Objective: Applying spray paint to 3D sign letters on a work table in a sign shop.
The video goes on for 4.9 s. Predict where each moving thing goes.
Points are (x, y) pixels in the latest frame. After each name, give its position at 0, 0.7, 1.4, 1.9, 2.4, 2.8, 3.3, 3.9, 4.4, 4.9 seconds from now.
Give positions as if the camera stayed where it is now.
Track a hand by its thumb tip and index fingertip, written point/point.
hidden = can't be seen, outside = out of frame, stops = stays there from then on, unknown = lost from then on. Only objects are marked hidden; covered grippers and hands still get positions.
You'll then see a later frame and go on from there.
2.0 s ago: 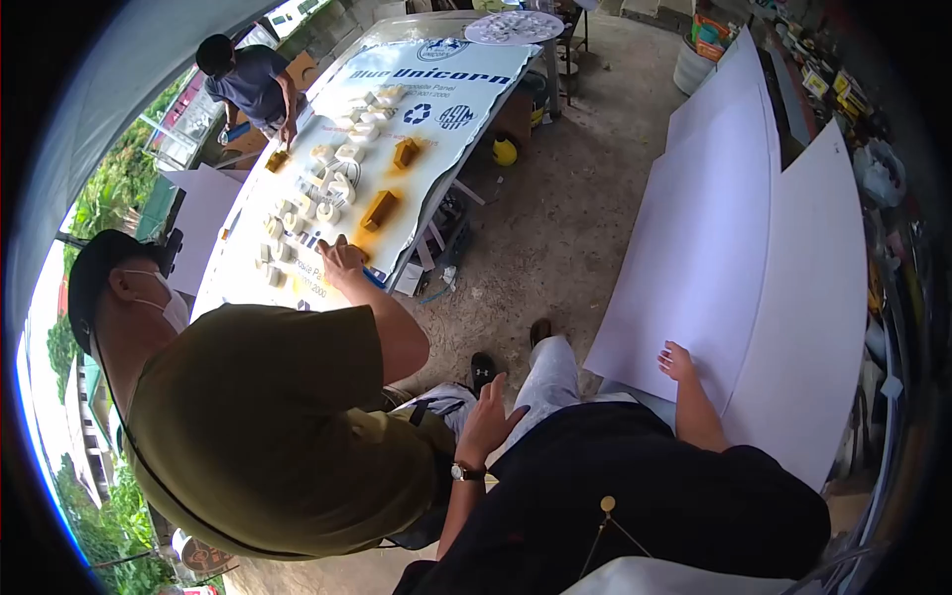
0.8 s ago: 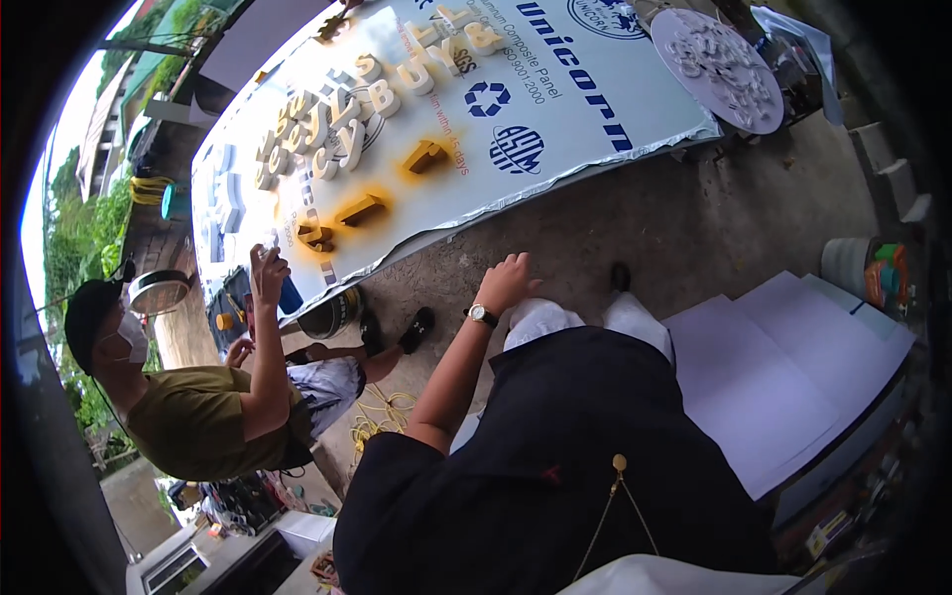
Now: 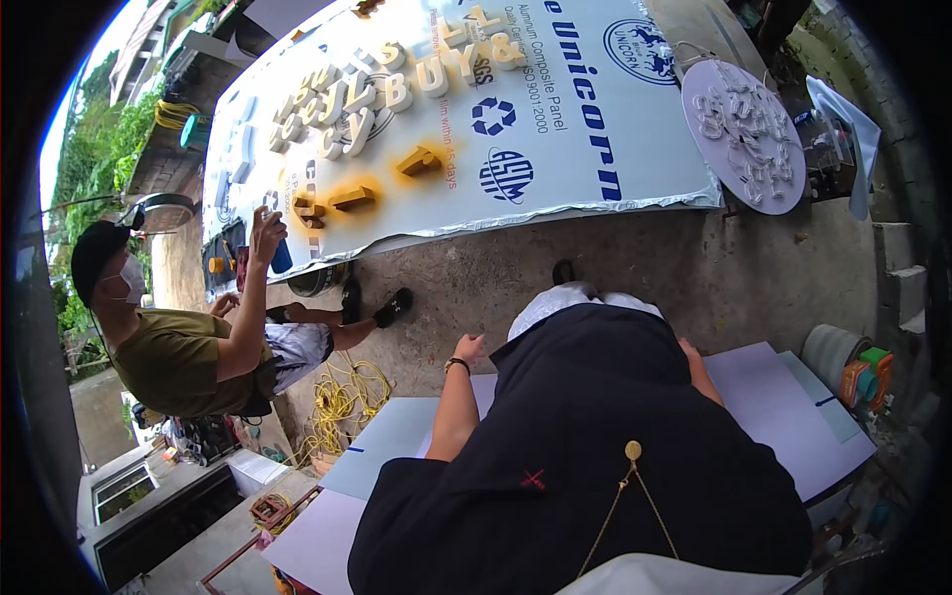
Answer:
left hand: (484, 336)/(484, 340) (508, 290)/(505, 294) (580, 234)/(571, 237) (590, 293)/(575, 298) (602, 334)/(594, 342) (603, 326)/(596, 333) stops
right hand: (672, 338)/(677, 338) (716, 282)/(732, 287) (793, 264)/(800, 266) (741, 134)/(741, 124) (666, 161)/(662, 148) (664, 171)/(662, 146) (667, 173)/(662, 146) (664, 162)/(660, 147) stops

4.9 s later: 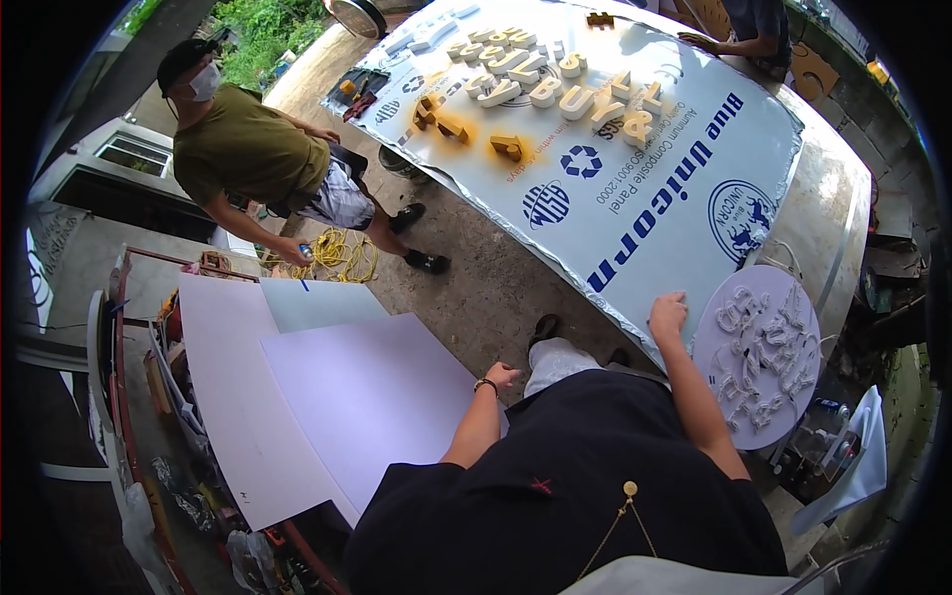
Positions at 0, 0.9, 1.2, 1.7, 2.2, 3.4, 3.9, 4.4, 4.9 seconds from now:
left hand: (520, 370)/(510, 367) (521, 360)/(511, 357) (505, 347)/(496, 346) (488, 319)/(479, 315) (428, 287)/(433, 263) (475, 308)/(468, 305) (498, 326)/(490, 324) (504, 348)/(494, 345) (515, 376)/(503, 371)
right hand: (668, 306)/(679, 294) (662, 319)/(680, 297) (661, 324)/(680, 297) (664, 326)/(683, 297) (665, 327)/(685, 297) (661, 326)/(682, 298) (659, 325)/(679, 296) stops

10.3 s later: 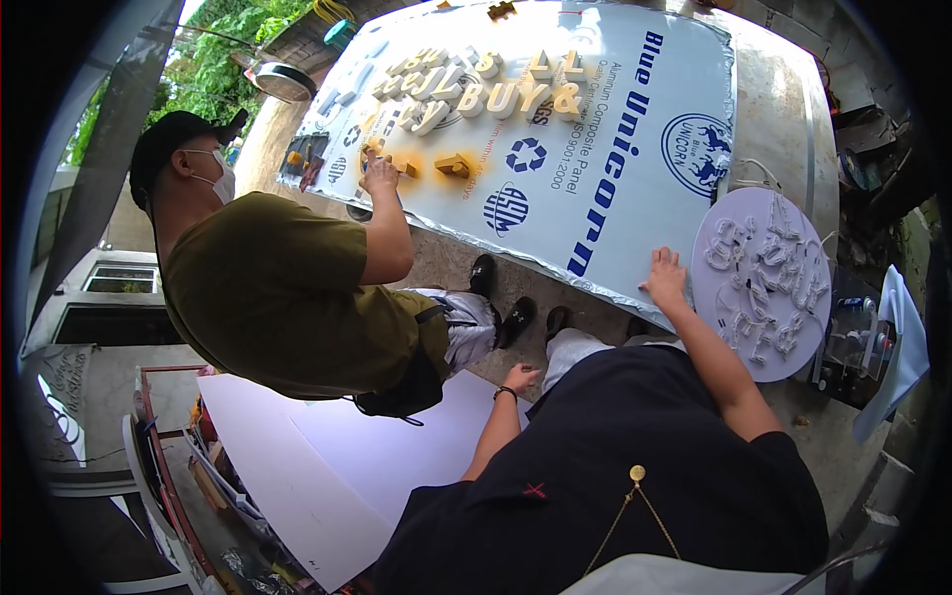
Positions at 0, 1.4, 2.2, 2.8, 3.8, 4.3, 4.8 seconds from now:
left hand: (540, 370)/(532, 365) (544, 369)/(536, 360) (546, 372)/(538, 364) (547, 375)/(536, 368) (482, 224)/(454, 244) (307, 65)/(293, 49) (495, 247)/(470, 267)

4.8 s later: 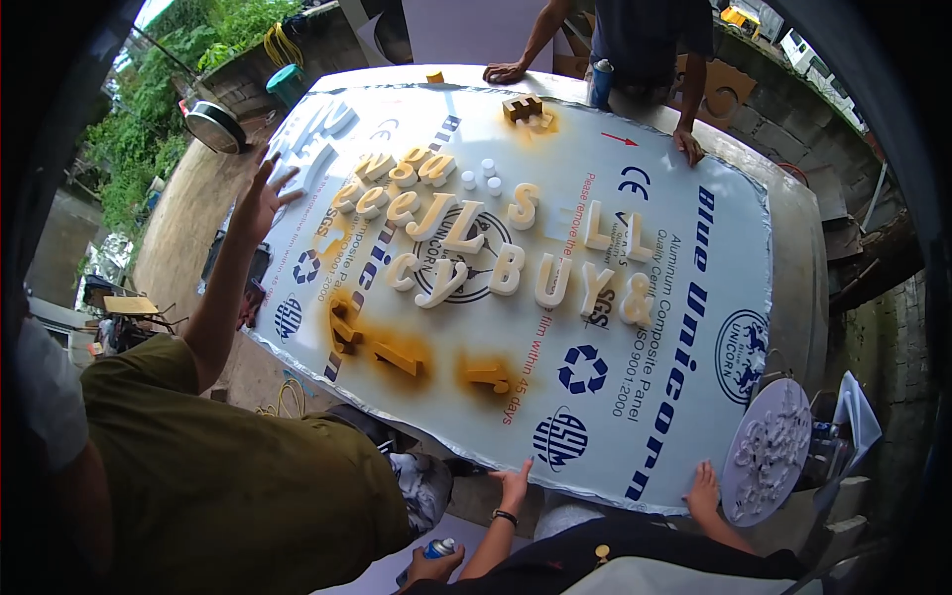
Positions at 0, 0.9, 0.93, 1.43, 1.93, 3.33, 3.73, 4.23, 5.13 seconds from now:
left hand: (530, 461)/(491, 471) (576, 552)/(561, 552) (573, 553)/(560, 555) (564, 546)/(552, 544) (581, 555)/(560, 546) stops

